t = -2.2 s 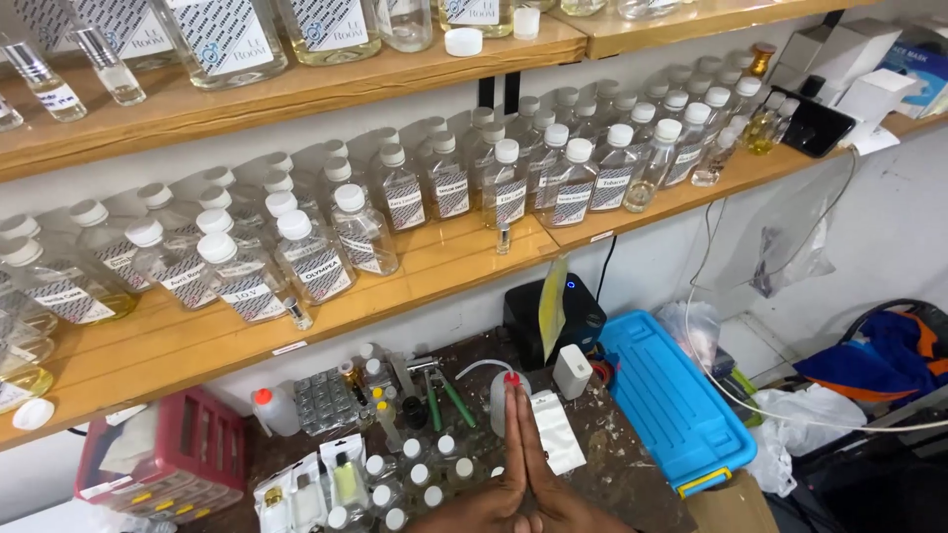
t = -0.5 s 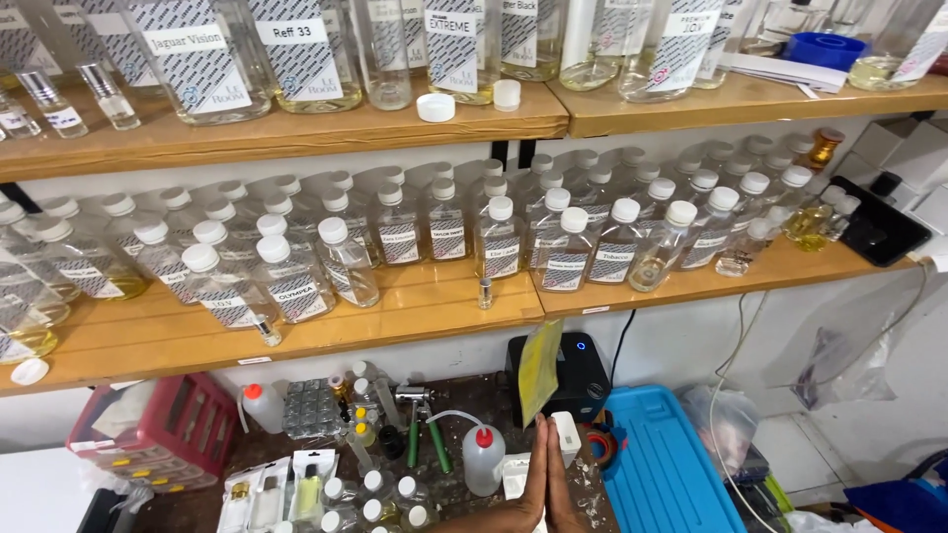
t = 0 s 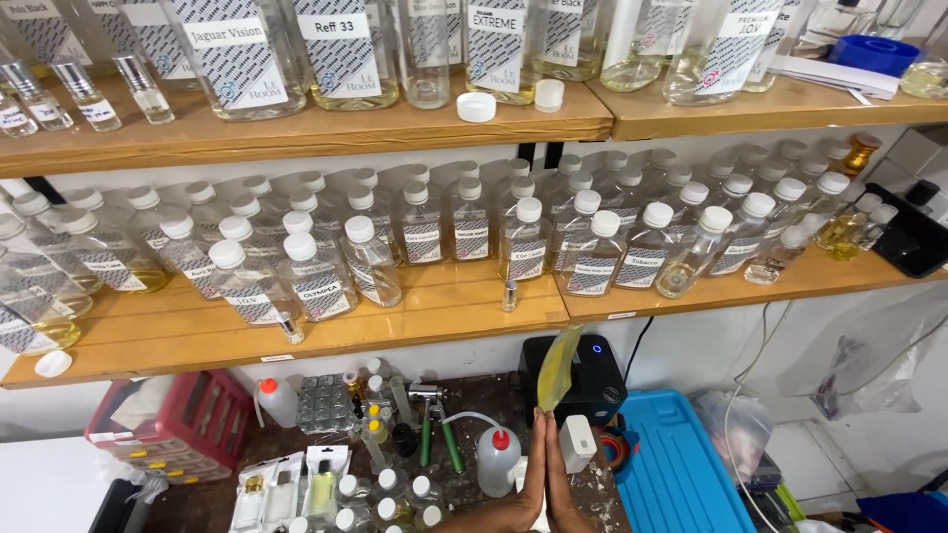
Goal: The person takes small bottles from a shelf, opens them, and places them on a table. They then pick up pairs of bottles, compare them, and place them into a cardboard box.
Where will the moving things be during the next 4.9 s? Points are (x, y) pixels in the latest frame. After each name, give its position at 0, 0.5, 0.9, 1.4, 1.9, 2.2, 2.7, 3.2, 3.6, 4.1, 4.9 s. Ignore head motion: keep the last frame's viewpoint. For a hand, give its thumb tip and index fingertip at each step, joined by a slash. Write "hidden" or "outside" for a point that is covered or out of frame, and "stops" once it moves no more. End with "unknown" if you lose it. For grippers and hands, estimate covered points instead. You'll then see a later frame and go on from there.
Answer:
right hand: (531, 487)/(546, 422) (511, 488)/(521, 408) (474, 520)/(496, 424) (405, 522)/(446, 416) (355, 520)/(398, 415) (357, 523)/(403, 416) outside/(422, 422) (507, 353)/(512, 311) (619, 367)/(609, 398) (478, 457)/(481, 441) (446, 517)/(480, 414)

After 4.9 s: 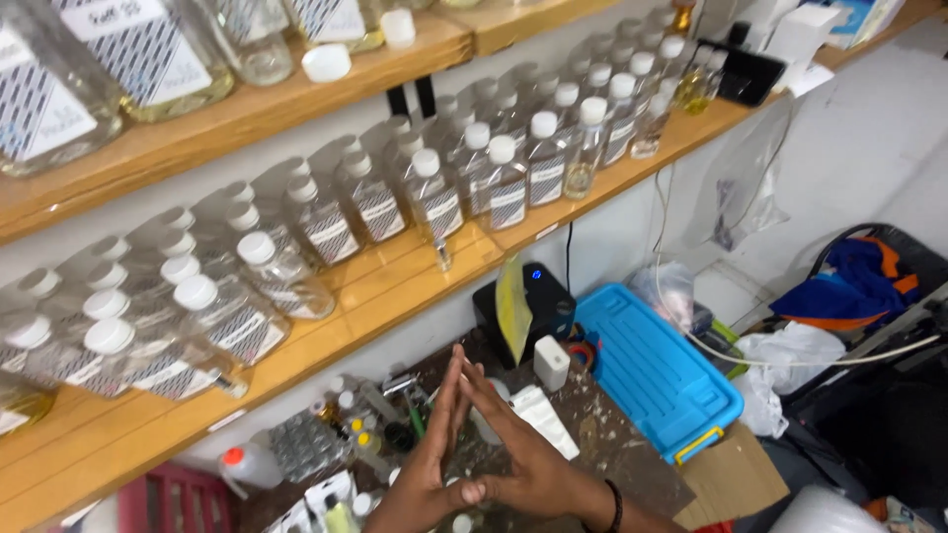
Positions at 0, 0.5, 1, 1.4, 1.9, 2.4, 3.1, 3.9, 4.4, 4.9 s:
clear Romantic Wish perfume bottle: (584, 154) (584, 154) (584, 154) (591, 149) (595, 158) (640, 219) (519, 344) (310, 504) outside outside
white screw cap of the Romantic Wish bottle: (592, 110) (592, 110) (592, 110) (598, 107) (615, 112) (650, 158) (518, 268) (296, 478) outside outside
left hand: (480, 479)/(458, 356) (635, 332)/(607, 274) (631, 187)/(609, 162) (604, 156)/(585, 112) (619, 169)/(597, 126) (675, 218)/(633, 181) (531, 346)/(516, 308) outside/(267, 483) outside outside
right hand: (470, 476)/(461, 372) (620, 340)/(610, 276) (653, 180)/(656, 140) (653, 104)/(634, 80) (615, 133)/(612, 105) (648, 169)/(640, 139) (493, 283)/(505, 272) (308, 498)/(282, 470) outside outside

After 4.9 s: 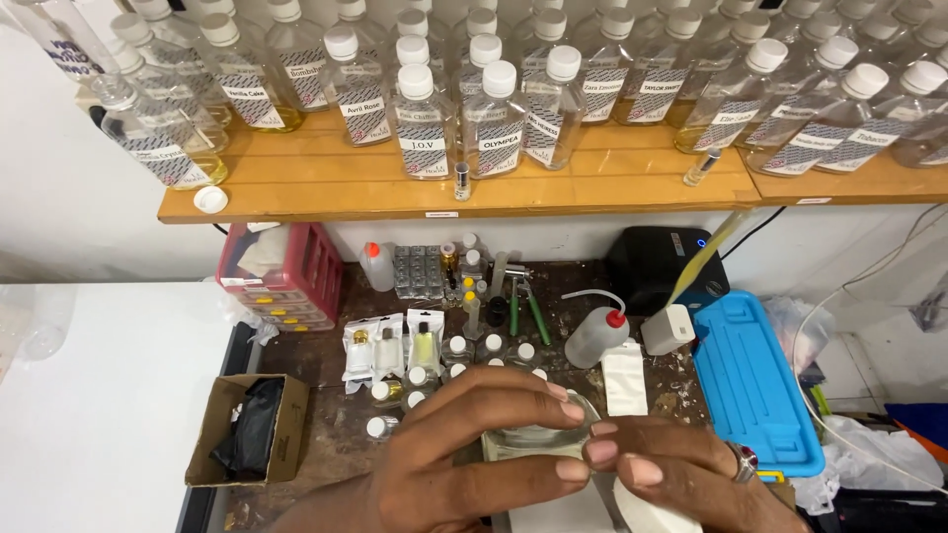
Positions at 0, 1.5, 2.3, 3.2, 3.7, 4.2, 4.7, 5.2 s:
clear Romantic Wish perfume bottle: (545, 481) (491, 309) (509, 359) (515, 480) (496, 477) (504, 482) (520, 479) (495, 323)
white screw cap of the Romantic Wish bottle: (652, 512) (515, 277) (538, 306) (621, 477) (587, 496) (600, 503) (609, 460) (541, 265)
left hand: outside/(577, 469) (461, 300)/(474, 271) (479, 387)/(494, 315) (456, 524)/(528, 450) (434, 531)/(506, 465) outside/(515, 475) (477, 522)/(525, 434) (464, 331)/(477, 288)
right hand: (652, 506)/(611, 458) (506, 309)/(512, 251) (528, 395)/(536, 306) outside/(594, 408) outside/(557, 440) outside/(571, 452) outside/(591, 426) (542, 321)/(541, 259)

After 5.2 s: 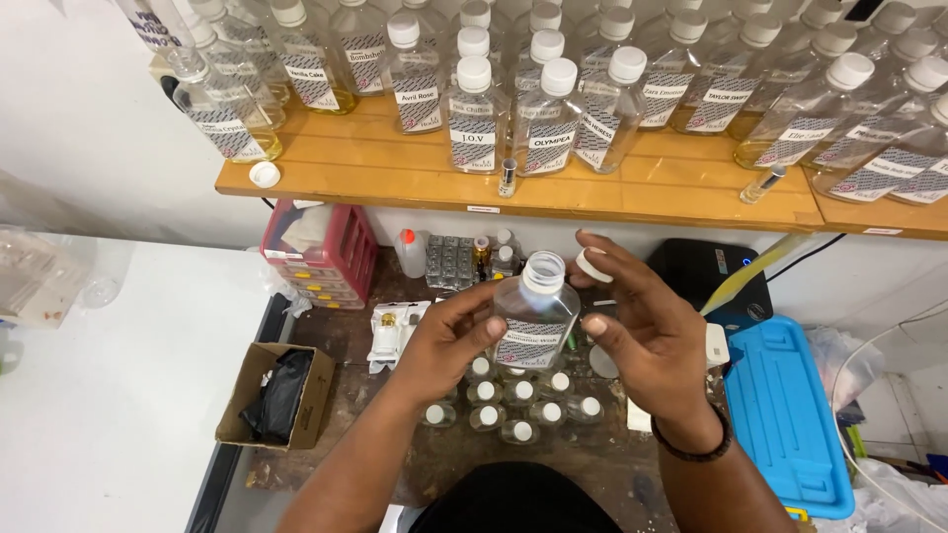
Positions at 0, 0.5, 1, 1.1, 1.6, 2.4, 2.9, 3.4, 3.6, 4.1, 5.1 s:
clear Romantic Wish perfume bottle: (533, 320) (524, 353) (523, 364) (526, 348) (518, 326) (534, 356) (552, 371) (552, 379) (553, 379) (552, 375) (541, 341)
white screw cap of the Romantic Wish bottle: (594, 266) (551, 285) (552, 308) (551, 302) (549, 295) (544, 296) (558, 302) (556, 308) (555, 308) (557, 306) (559, 331)
left hand: (502, 324)/(518, 283) (494, 321)/(517, 303) (503, 336)/(519, 311) (511, 338)/(520, 305) (518, 333)/(513, 293) (513, 336)/(525, 326) (528, 358)/(541, 341) (527, 363)/(539, 346) (526, 363)/(538, 345) (526, 360)/(537, 342) (535, 354)/(542, 314)
right hand: (586, 323)/(591, 260) (570, 309)/(539, 298) (558, 315)/(540, 287) (553, 313)/(542, 283) (542, 297)/(542, 276) (550, 286)/(537, 276) (569, 291)/(550, 283) (568, 295)/(549, 286) (568, 296)/(549, 287) (569, 292)/(548, 283) (555, 344)/(550, 320)

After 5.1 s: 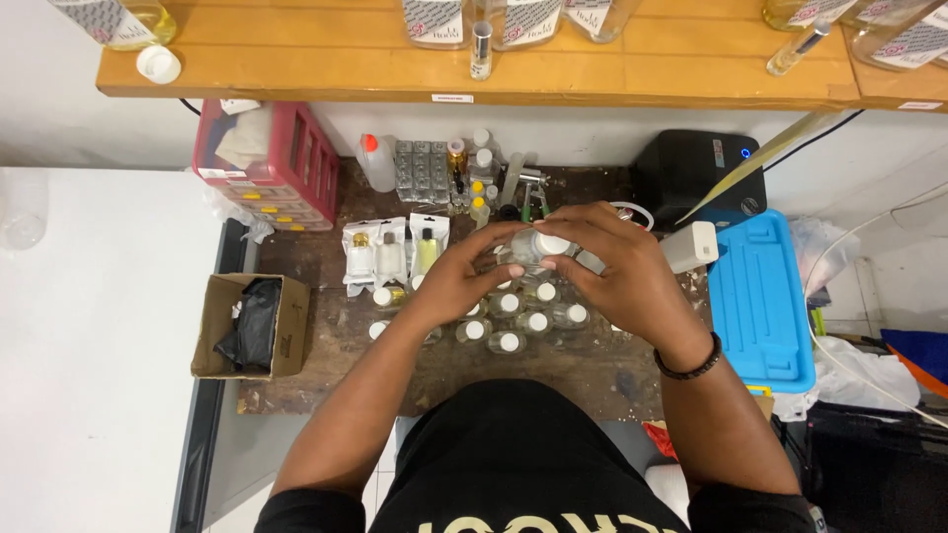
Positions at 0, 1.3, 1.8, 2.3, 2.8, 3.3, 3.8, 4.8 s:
clear Romantic Wish perfume bottle: (529, 255) (568, 281) stops
white screw cap of the Romantic Wish bottle: (551, 243) (579, 277) (573, 278) (574, 276) stops
left hand: (521, 267)/(528, 222) (478, 347)/(482, 325) (475, 351)/(480, 330) (476, 354)/(478, 333) (479, 351)/(484, 328) (476, 331)/(480, 339) (543, 341)/(541, 290) (565, 317)/(572, 269)
right hand: (545, 256)/(539, 229) (584, 283)/(577, 266) (575, 283)/(570, 270) (579, 283)/(573, 270) (580, 285)/(575, 266) (566, 300)/(559, 288) (538, 304)/(514, 286) (559, 282)/(544, 260)

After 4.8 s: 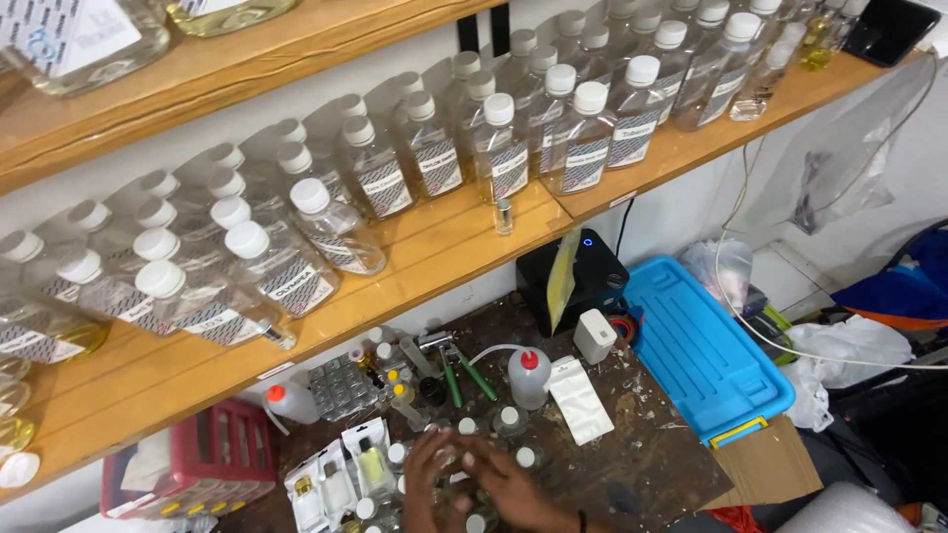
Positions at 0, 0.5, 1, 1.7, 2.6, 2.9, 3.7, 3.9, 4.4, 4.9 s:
clear Aigner Black perfume bottle with white cap: hidden hidden hidden outside outside outside outside outside outside (424, 480)
left hand: (467, 504)/(455, 451) (453, 465)/(443, 423) (417, 466)/(462, 437) (530, 361)/(536, 334) (608, 41)/outside (614, 28)/outside (579, 64)/(575, 14) (580, 75)/(580, 28) (552, 176)/(489, 102) (443, 519)/(400, 431)
right hand: (466, 457)/(451, 439) (504, 434)/(458, 410) (436, 523)/(425, 489) (540, 378)/(533, 351) outside outside outside outside outside (413, 493)/(407, 411)

